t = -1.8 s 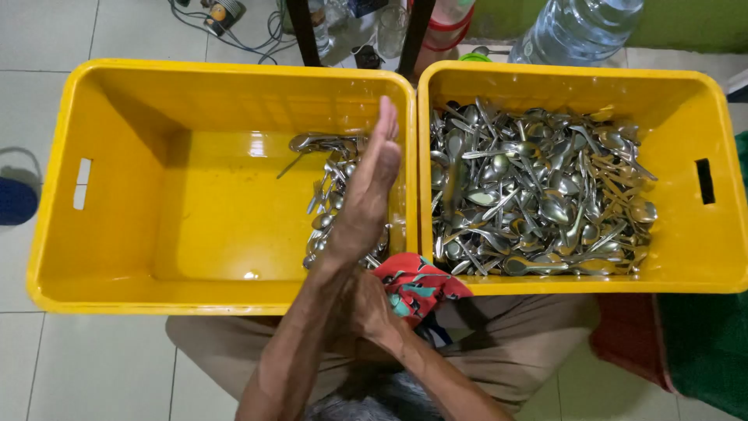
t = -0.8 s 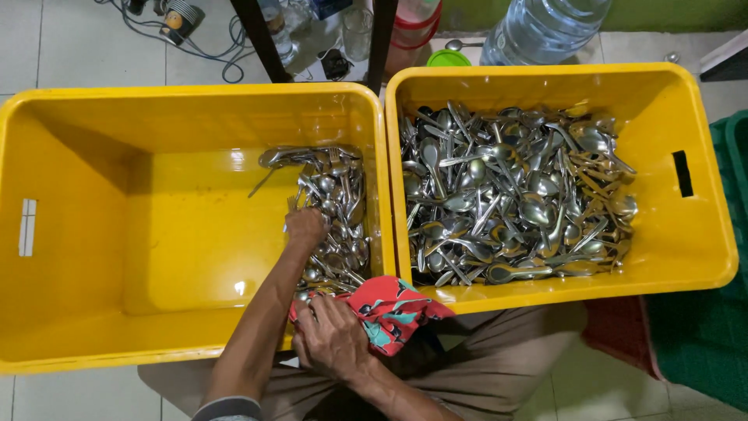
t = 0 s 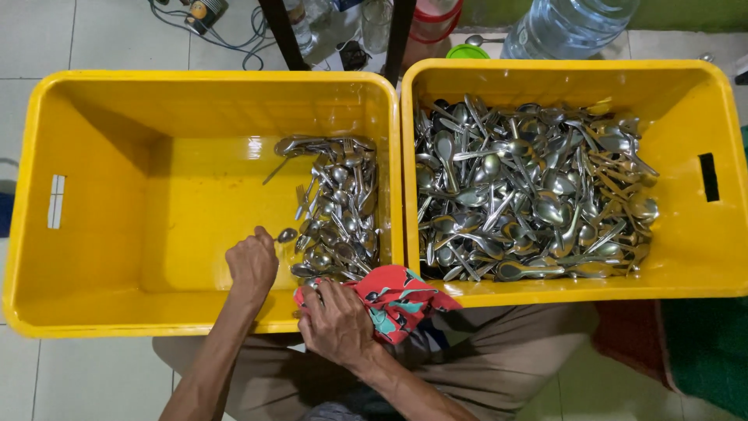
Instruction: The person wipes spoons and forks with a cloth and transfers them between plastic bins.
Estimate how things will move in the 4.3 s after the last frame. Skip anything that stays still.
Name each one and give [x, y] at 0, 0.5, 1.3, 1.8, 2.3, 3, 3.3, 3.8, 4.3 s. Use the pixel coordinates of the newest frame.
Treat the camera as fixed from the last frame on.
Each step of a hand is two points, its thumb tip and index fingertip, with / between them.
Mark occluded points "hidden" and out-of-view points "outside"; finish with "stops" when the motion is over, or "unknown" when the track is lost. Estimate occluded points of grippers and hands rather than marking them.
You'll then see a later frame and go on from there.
red and teal patterned cloth: [392, 301] [377, 281] [362, 265] [359, 286] [365, 288] [382, 290] [385, 290] [367, 283] [370, 282]
long-handled steel spoon: [277, 239] [282, 227] [283, 215] [242, 215] [279, 235] [309, 250] [311, 245] [312, 236] [323, 235]
left hand: [263, 242]/[259, 243] [274, 258]/[270, 259] [301, 245]/[303, 254] [292, 249]/[276, 264] [273, 263]/[278, 270] [302, 269]/[306, 280] [303, 268]/[309, 282] [301, 266]/[310, 286] [279, 262]/[319, 248]
right hand: [307, 314]/[306, 290] [331, 242]/[333, 224] [360, 216]/[351, 210] [329, 233]/[315, 226] [327, 231]/[329, 229] [321, 227]/[320, 221] [312, 237]/[313, 234] [338, 201]/[322, 200] [345, 201]/[343, 215]

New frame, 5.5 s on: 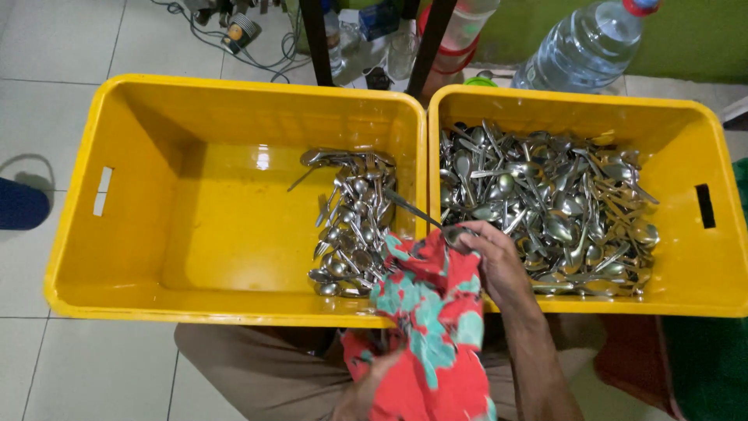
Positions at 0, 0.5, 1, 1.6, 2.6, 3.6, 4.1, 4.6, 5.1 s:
red and teal patterned cloth: [428, 325] [404, 336] [394, 283] [383, 282] [386, 283] [391, 298] [366, 303] [372, 288] [380, 293]
long-handled steel spoon: [430, 219] [455, 200] [365, 256] [404, 291] [411, 302] [360, 237] [337, 231] [316, 225] hidden
left hand: [364, 347]/[385, 340] [376, 321]/[371, 298] [390, 275]/[394, 268] [351, 275]/[359, 278] [374, 277]/[379, 265] [366, 275]/[373, 299] [355, 259]/[338, 288] [301, 252]/[319, 258] [354, 277]/[358, 282]
right hand: [466, 236]/[459, 229] [493, 237]/[478, 236] [420, 294]/[420, 296] [423, 297]/[427, 313] [427, 312]/[435, 325] [379, 218]/[377, 224] [355, 283]/[360, 271] [383, 260]/[374, 249] [365, 248]/[365, 234]

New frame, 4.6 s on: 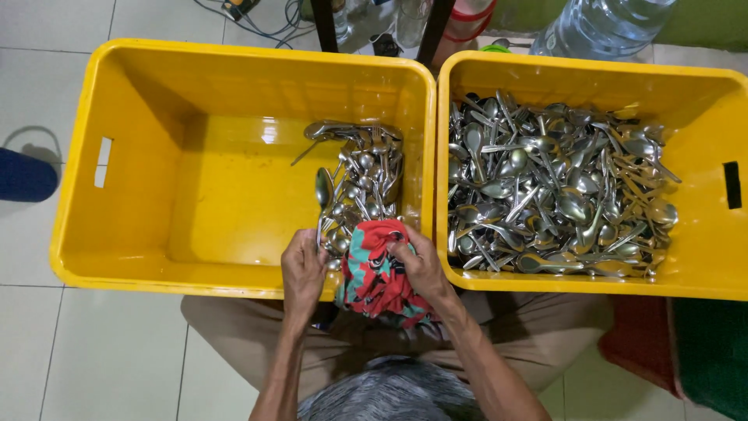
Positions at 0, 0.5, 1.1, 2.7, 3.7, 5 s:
red and teal patterned cloth: [380, 271] [387, 277] [380, 277] [374, 296] [366, 281] [433, 249]
long-handled steel spoon: [323, 205] hidden hidden [295, 216] [517, 189] [517, 189]
left hand: [308, 232]/[326, 238] [361, 260]/[365, 265] [352, 269]/[351, 264] [269, 180]/[278, 175] [485, 380]/[497, 365] [335, 225]/[339, 225]
right hand: [392, 243]/[383, 231] [374, 231]/[373, 216] [363, 238]/[363, 223] [339, 281]/[338, 284] [345, 261]/[345, 262] [445, 197]/[438, 184]

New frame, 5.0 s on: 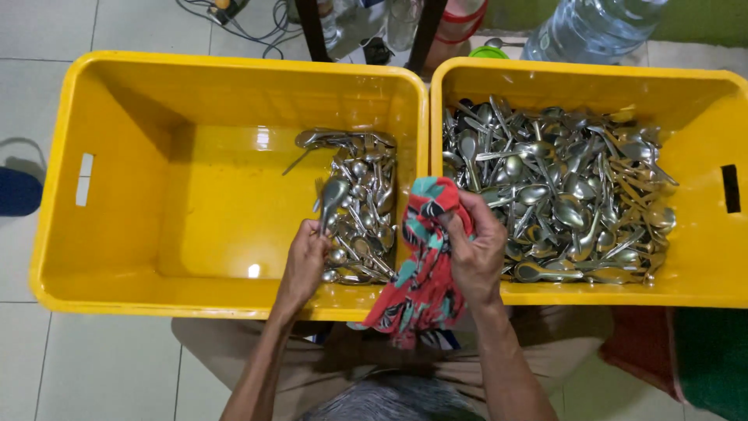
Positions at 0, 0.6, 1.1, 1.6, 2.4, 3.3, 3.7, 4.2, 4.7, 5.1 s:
red and teal patterned cloth: [423, 263] [393, 287] [392, 277] [392, 277] [401, 281] [402, 283] [396, 272] [391, 269] [389, 281] [389, 283]
steel soup spoon: [331, 201] [340, 217] [349, 232] [330, 225] hidden [342, 234] [351, 226] [344, 202] [320, 204] [325, 210]
left hand: [324, 236]/[328, 236] [331, 251]/[334, 250] [345, 258]/[344, 255] [333, 249]/[338, 264] [330, 253]/[333, 256] [339, 252]/[338, 259] [334, 253]/[336, 258] [380, 253]/[373, 233] [334, 212]/[334, 197] [322, 229]/[328, 237]
right hand: [435, 209]/[427, 195] [333, 246]/[325, 226] [365, 195]/[362, 194] [367, 204]/[370, 213] [344, 230]/[345, 226] [359, 215]/[360, 218] [377, 192]/[382, 190] [374, 198]/[374, 199] [353, 222]/[353, 226] [340, 221]/[341, 215]

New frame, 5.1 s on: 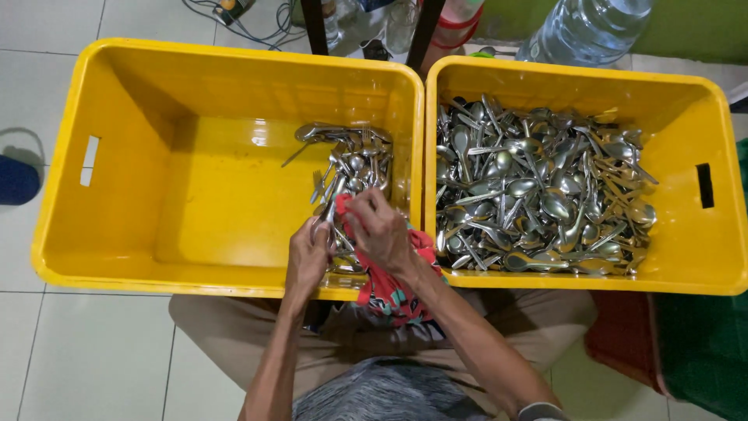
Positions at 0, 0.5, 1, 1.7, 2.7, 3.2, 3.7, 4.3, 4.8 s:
red and teal patterned cloth: [392, 275] [393, 274] [394, 271] [401, 264] [405, 272] [386, 266] [389, 261] [392, 278] [408, 281]
steel soup spoon: [331, 205] [340, 236] [339, 231] [333, 246] [341, 211] [331, 231] [331, 236] [326, 229] [322, 224]
left hand: [327, 223]/[333, 231] [333, 241]/[344, 242] [329, 249]/[323, 227] [337, 259]/[329, 233] [321, 220]/[334, 204] [317, 235]/[332, 232] [339, 246]/[352, 252] [323, 237]/[339, 228] [333, 241]/[344, 228]
right hand: [346, 214]/[348, 208] [350, 204]/[351, 198] [370, 204]/[369, 195] [341, 232]/[337, 230] [338, 257]/[332, 244] [378, 214]/[377, 208] [388, 205]/[381, 196] [366, 276]/[356, 275] [348, 270]/[343, 253]

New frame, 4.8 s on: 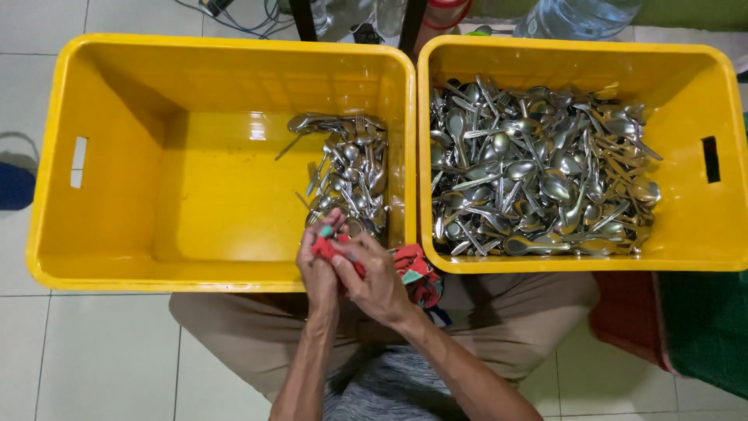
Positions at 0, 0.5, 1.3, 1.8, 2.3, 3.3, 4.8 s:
red and teal patterned cloth: [400, 267] [394, 270] [396, 263] [393, 263] [404, 264] [393, 251] [388, 257]
steel soup spoon: [313, 213] [295, 228] [448, 194] [547, 173] stops
steel soup spoon: hidden hidden hidden hidden [318, 174] [339, 195] [316, 227]
left hand: [323, 229]/[334, 216] [290, 235]/[305, 221] [346, 176]/[343, 170] [350, 221]/[341, 212] [325, 199]/[324, 192] [311, 221]/[307, 224] [287, 235]/[284, 240]
right hand: [337, 259]/[332, 242] [322, 273]/[318, 261] [336, 279]/[339, 264] [342, 283]/[338, 263] [344, 273]/[342, 256] [322, 225]/[324, 221] [359, 187]/[359, 185]

